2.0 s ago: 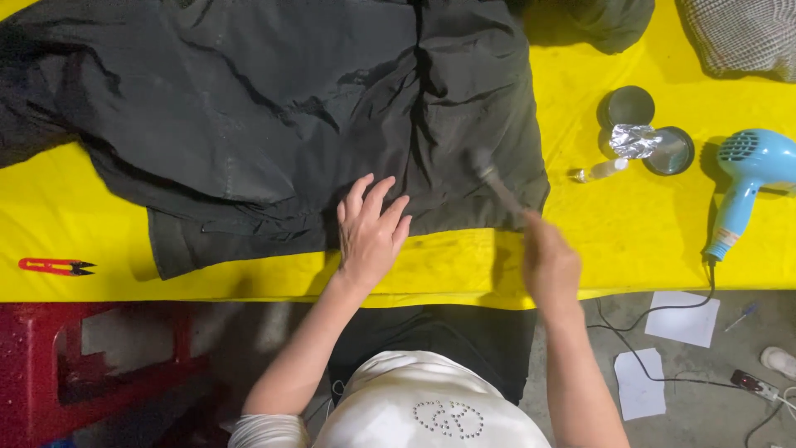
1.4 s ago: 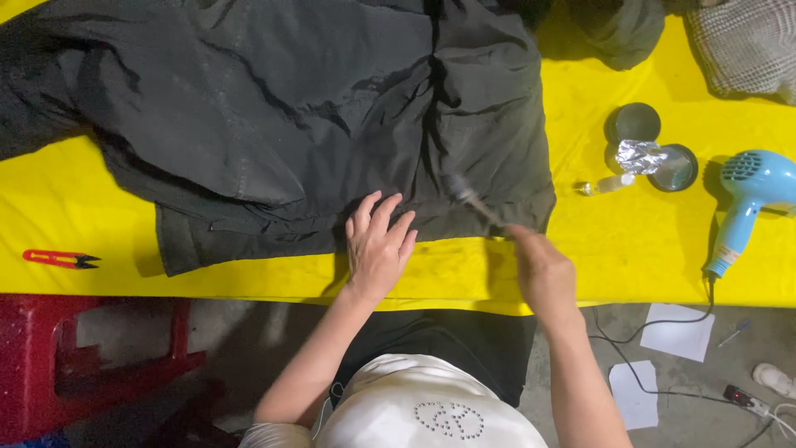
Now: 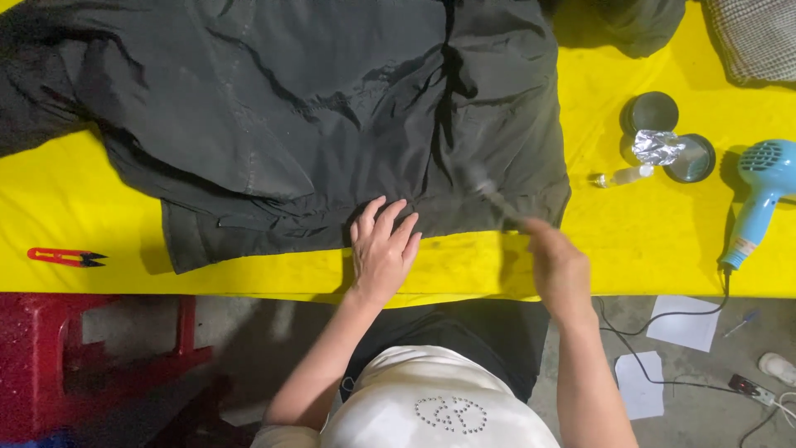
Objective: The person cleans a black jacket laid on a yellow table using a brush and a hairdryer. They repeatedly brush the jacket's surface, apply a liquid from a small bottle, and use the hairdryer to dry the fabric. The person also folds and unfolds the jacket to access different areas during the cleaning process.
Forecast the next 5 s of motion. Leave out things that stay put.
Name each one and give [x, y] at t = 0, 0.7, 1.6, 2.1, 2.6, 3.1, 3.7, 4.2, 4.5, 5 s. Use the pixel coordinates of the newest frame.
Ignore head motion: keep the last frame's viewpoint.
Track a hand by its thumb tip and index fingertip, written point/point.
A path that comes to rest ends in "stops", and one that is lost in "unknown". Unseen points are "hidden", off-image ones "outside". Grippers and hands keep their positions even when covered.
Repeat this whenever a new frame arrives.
small brush with gray padded head: [494, 198] [546, 201] [567, 207] [501, 212] [465, 215] [512, 185] [501, 189] [517, 161] [564, 144] [564, 167]
left hand: [419, 232]/[418, 217] [419, 241]/[420, 226] [421, 233]/[422, 216] [421, 232]/[422, 216] [421, 230]/[420, 212] [449, 183]/[445, 159] [466, 108]/[440, 91] [466, 109]/[438, 91] [462, 107]/[436, 91] [459, 106]/[434, 89]
right hand: [530, 240]/[519, 223] [554, 266]/[552, 241] [576, 267]/[574, 242] [527, 277]/[521, 244] [507, 260]/[496, 239] [538, 240]/[532, 218] [524, 238]/[522, 216] [546, 213]/[533, 190] [573, 199]/[568, 171] [579, 216]/[571, 194]

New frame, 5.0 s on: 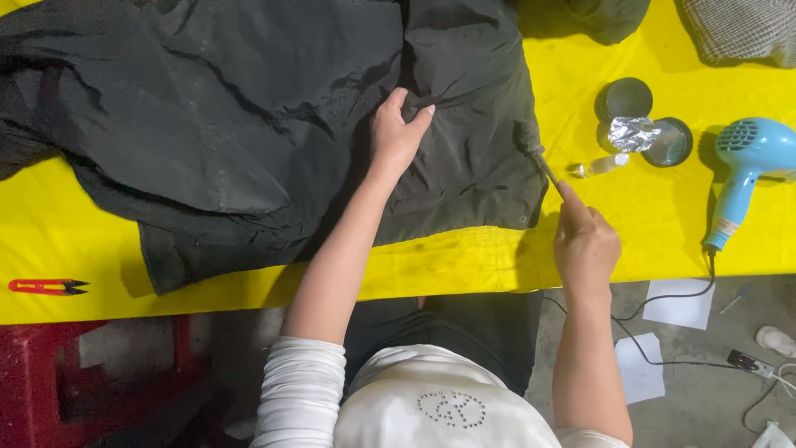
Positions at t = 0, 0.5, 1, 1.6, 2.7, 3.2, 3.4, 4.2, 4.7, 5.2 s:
small brush with gray padded head: [540, 159] [531, 134] [537, 157] [528, 198] [506, 166] [532, 200] [528, 201] [546, 215] [516, 214] [520, 231]
left hand: [432, 106]/[406, 90] [432, 108]/[407, 91] [431, 108]/[406, 91] [433, 108]/[408, 91] [432, 107]/[407, 89] [431, 110]/[418, 107] [432, 109]/[414, 99] stops
right hand: [559, 208]/[549, 186] [552, 186]/[542, 161] [557, 205]/[551, 184] [549, 246]/[546, 225] [528, 218]/[515, 196] [544, 256]/[553, 228] [540, 256]/[548, 230] [548, 269]/[560, 243] [531, 266]/[533, 238] [535, 283]/[539, 255]

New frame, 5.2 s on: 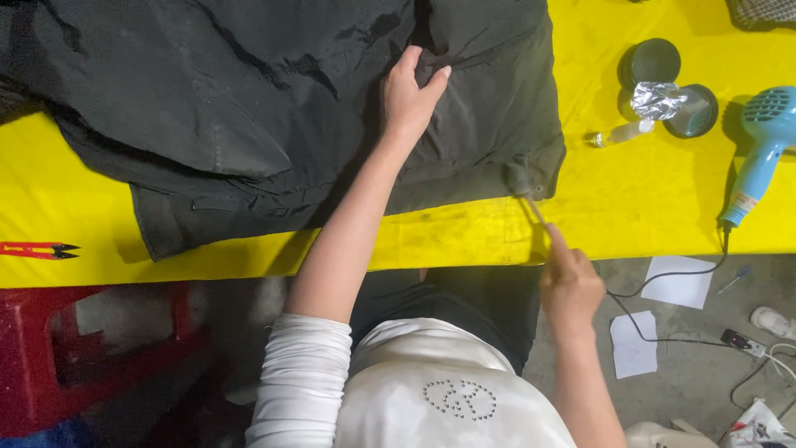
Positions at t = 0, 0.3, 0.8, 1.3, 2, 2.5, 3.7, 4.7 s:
small brush with gray padded head: [531, 202] [558, 199] [495, 127] [470, 156] [499, 149] [494, 166] [470, 161] [413, 160]
left hand: [445, 67]/[427, 55] [444, 67]/[425, 51] [440, 64]/[422, 44] [436, 59]/[431, 56] [426, 58]/[416, 91] [424, 84]/[416, 58] [385, 112]/[384, 108] [345, 140]/[351, 128]
right hand: [544, 255]/[551, 226] [564, 259]/[576, 230] [524, 188]/[523, 160] [514, 201]/[506, 177] [519, 210]/[517, 185] [519, 229]/[517, 198] [501, 221]/[485, 192] [452, 212]/[436, 190]

